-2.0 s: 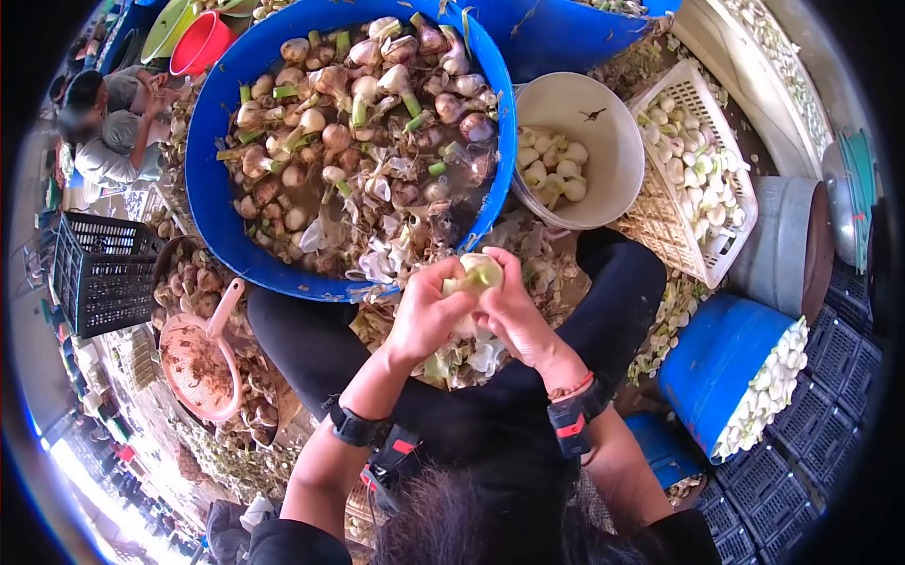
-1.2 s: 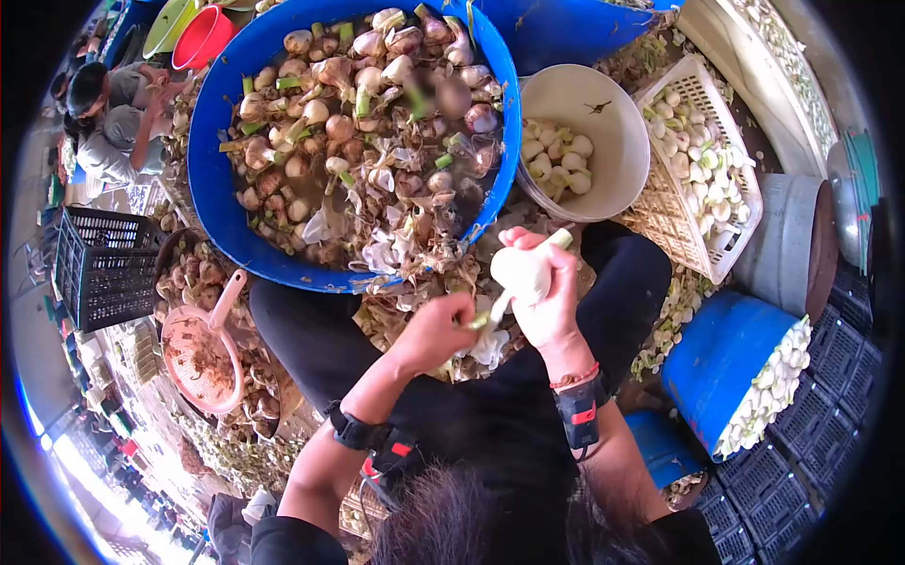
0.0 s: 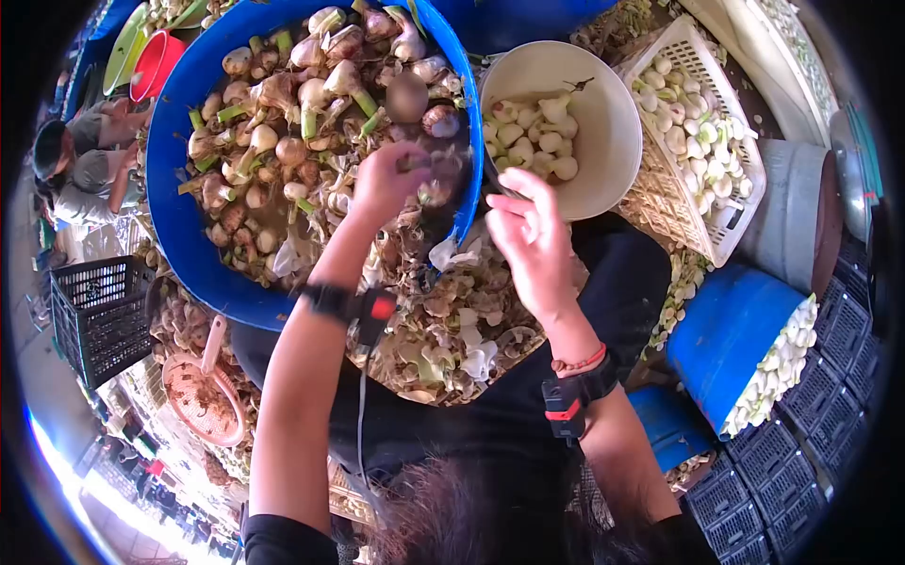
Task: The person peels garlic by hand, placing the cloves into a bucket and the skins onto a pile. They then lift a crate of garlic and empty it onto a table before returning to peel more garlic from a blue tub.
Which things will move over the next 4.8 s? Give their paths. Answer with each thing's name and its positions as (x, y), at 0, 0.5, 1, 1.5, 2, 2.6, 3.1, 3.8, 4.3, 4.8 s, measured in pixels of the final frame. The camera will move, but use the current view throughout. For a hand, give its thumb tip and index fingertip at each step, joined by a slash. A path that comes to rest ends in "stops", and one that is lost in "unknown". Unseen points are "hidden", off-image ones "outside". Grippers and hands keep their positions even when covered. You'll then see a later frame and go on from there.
pinkish garlic bulb with stalk: hidden (438, 273) (442, 280) (476, 310) (469, 263) (572, 154) (572, 154) (572, 154) (572, 154) hidden
small garlic bulb with green stalk: hidden hidden hidden hidden hidden hidden (428, 323) (430, 333) (484, 323) (526, 254)
left hand: (425, 179)/(420, 160) (395, 287)/(406, 268) (420, 306)/(422, 278) (381, 325)/(402, 297) (474, 326)/(451, 280) (427, 177)/(422, 166) (404, 313)/(405, 311) (411, 341)/(413, 334) (415, 319)/(400, 327) (422, 274)/(420, 272)
right hand: (491, 220)/(512, 171) (410, 326)/(423, 277) (456, 307)/(434, 284) (468, 328)/(436, 316) (489, 274)/(460, 259) (483, 278)/(494, 234) (419, 340)/(424, 290) (427, 347)/(429, 297) (508, 299)/(473, 287) (568, 248)/(532, 229)

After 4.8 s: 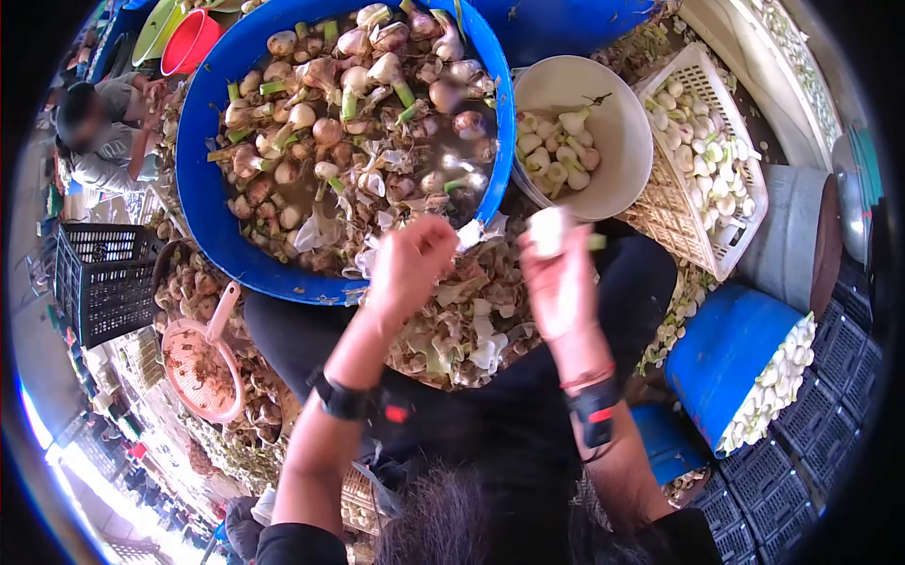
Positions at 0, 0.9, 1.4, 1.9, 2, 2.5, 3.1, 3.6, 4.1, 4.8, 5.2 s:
garlic bulb with green stalk: hidden (441, 275) (456, 280) (457, 294) (458, 303) (487, 294) (575, 246) hidden hidden hidden hidden
garlic bulb with green stalk: hidden hidden hidden hidden hidden hidden hidden (477, 190) (454, 275) (481, 290) (488, 284)
left hand: (453, 243)/(451, 243) (427, 264)/(430, 248) (426, 265)/(432, 274) (432, 289)/(424, 284) (413, 263)/(407, 260) (435, 280)/(422, 285) (479, 300)/(476, 295) (461, 191)/(460, 182) (425, 266)/(433, 268) (462, 271)/(457, 264) (469, 291)/(458, 280)
right hand: (588, 227)/(556, 211) (437, 302)/(446, 232) (475, 271)/(444, 268) (458, 301)/(459, 267) (457, 317)/(446, 277) (504, 269)/(478, 247) (597, 229)/(586, 229) (526, 220)/(534, 181) (442, 300)/(454, 253) (443, 318)/(476, 272) (488, 274)/(472, 268)

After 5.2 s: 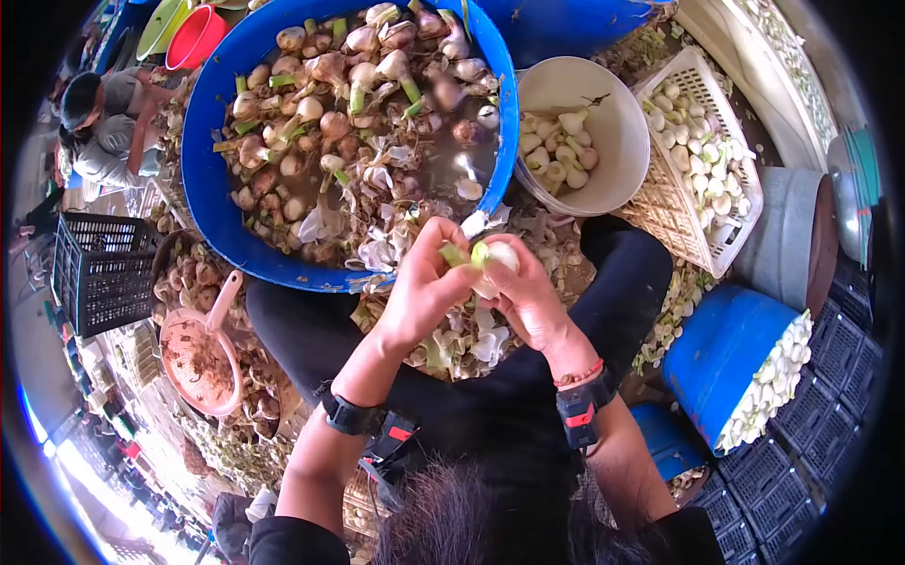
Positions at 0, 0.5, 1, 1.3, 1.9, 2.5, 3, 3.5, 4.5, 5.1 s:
garlic bulb with green stalk: (495, 264) (498, 275) (493, 269) (506, 278) (516, 270) hidden hidden hidden hidden hidden
small white garlic bulb: hidden hidden hidden hidden hidden hidden (490, 214) (485, 239) (506, 267) hidden
purple garlic bulb with stalk: hidden hidden hidden hidden hidden hidden hidden hidden (458, 134) (488, 182)
left hand: (477, 269)/(466, 259) (473, 283)/(476, 280) (480, 267)/(475, 256) (442, 261)/(445, 253) (465, 279)/(464, 277) (462, 168)/(473, 152) (459, 215)/(463, 210) (419, 233)/(422, 227) (403, 216)/(408, 207) (475, 169)/(472, 166)
right hand: (495, 253)/(479, 250) (488, 301)/(484, 255) (479, 293)/(498, 247) (497, 305)/(493, 246) (542, 250)/(514, 242) (680, 191)/(648, 170) (485, 232)/(497, 193) (518, 239)/(499, 219) (526, 261)/(492, 236) (490, 221)/(519, 166)

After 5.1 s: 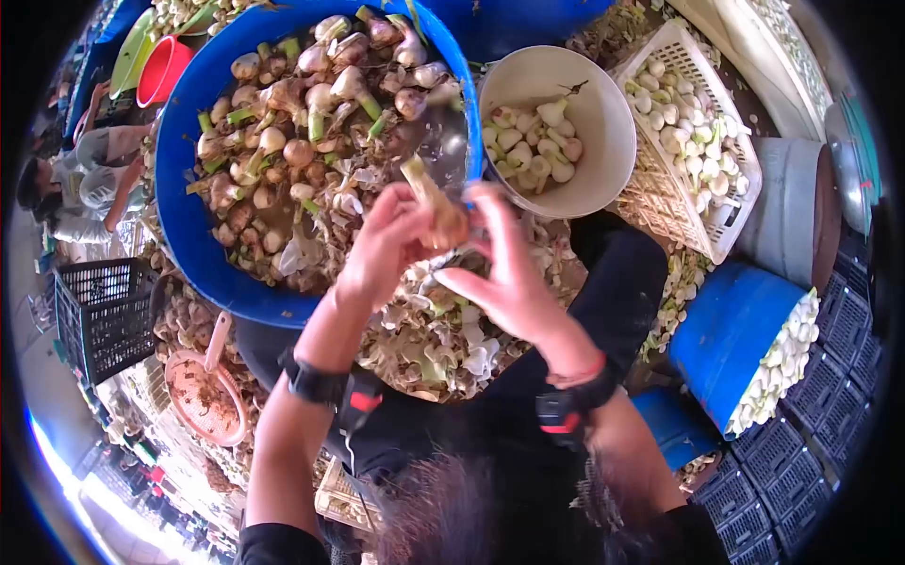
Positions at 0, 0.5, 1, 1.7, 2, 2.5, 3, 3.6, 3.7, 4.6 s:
purple garlic bulb with stalk: (441, 219) (416, 310) (460, 291) (437, 317) (452, 320) (440, 319) (444, 353) (455, 357) (455, 351) (496, 334)
left hand: (428, 204)/(428, 196) (391, 283)/(394, 285) (442, 326)/(441, 315) (418, 300)/(420, 311) (422, 301)/(427, 307) (418, 312)/(431, 301) (383, 324)/(391, 327) (424, 347)/(430, 332) (422, 334)/(423, 322) (450, 353)/(452, 322)
right hand: (449, 262)/(475, 196) (417, 324)/(421, 274) (474, 273)/(458, 252) (458, 312)/(448, 282) (441, 338)/(452, 291) (491, 281)/(423, 311) (455, 345)/(443, 302) (441, 379)/(437, 318) (441, 354)/(446, 307) (528, 296)/(514, 289)

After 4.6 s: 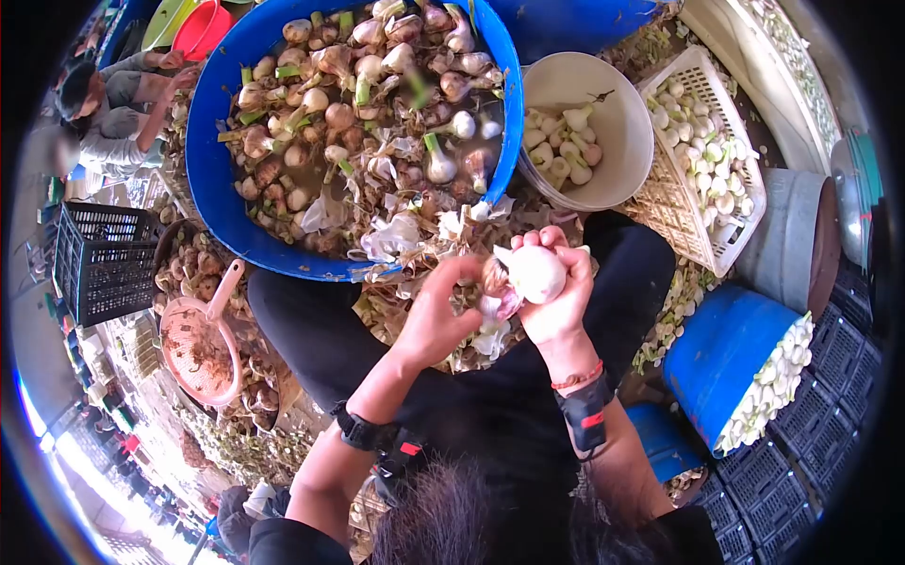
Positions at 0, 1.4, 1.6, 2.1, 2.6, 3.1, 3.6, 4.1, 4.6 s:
white garlic bulb with green stalk: (441, 165) (474, 225) (483, 237) (496, 241) (499, 255) (536, 255) (552, 237) hidden hidden
left hand: (475, 311)/(479, 281) (455, 210)/(459, 196) (445, 212)/(453, 215) (480, 251)/(481, 240) (450, 226)/(463, 220) (440, 264)/(439, 256) (509, 259)/(500, 260) (468, 182)/(484, 157) (446, 198)/(451, 177)
right hand: (562, 250)/(550, 242) (459, 253)/(476, 188) (470, 257)/(492, 193) (502, 233)/(480, 221) (505, 259)/(489, 229) (560, 229)/(551, 193) (574, 217)/(566, 215) (721, 185)/(693, 180) (456, 251)/(473, 182)

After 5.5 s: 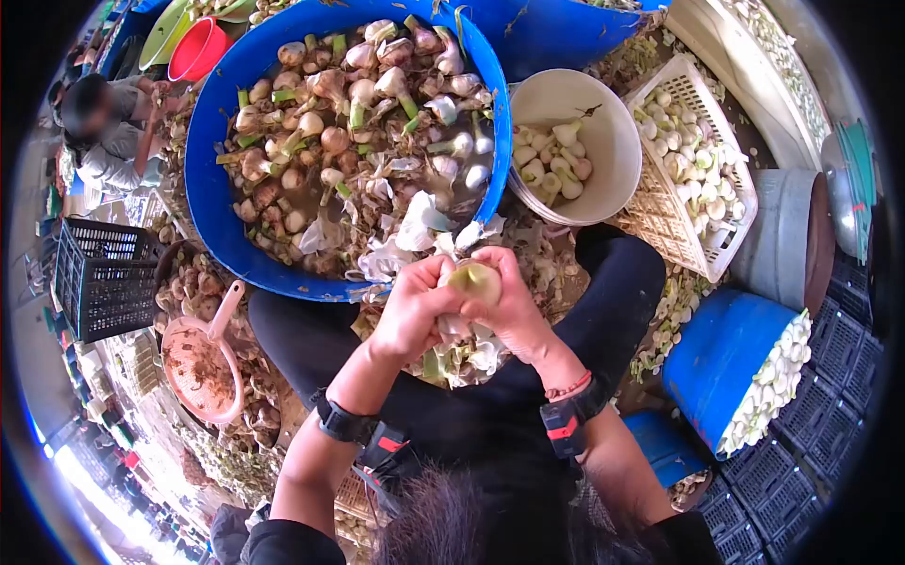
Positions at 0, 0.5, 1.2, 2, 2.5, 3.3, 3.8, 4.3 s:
large round garlic bulb: (472, 285) (511, 286) (548, 221) hidden hidden hidden hidden hidden
brown-skinned garlic bulb with stalk: hidden hidden hidden (448, 230) (449, 284) (452, 297) (452, 329) (532, 233)
left hand: (457, 286)/(448, 284) (478, 305)/(464, 305) (448, 248)/(444, 238) (435, 209)/(438, 195) (413, 271)/(419, 268) (418, 294)/(435, 290) (411, 267)/(407, 269) (453, 344)/(451, 334)
right hand: (468, 290)/(475, 252) (537, 252)/(503, 254) (580, 206)/(551, 201) (429, 261)/(451, 198) (438, 306)/(451, 257) (455, 308)/(449, 275) (470, 331)/(440, 304) (568, 214)/(536, 207)

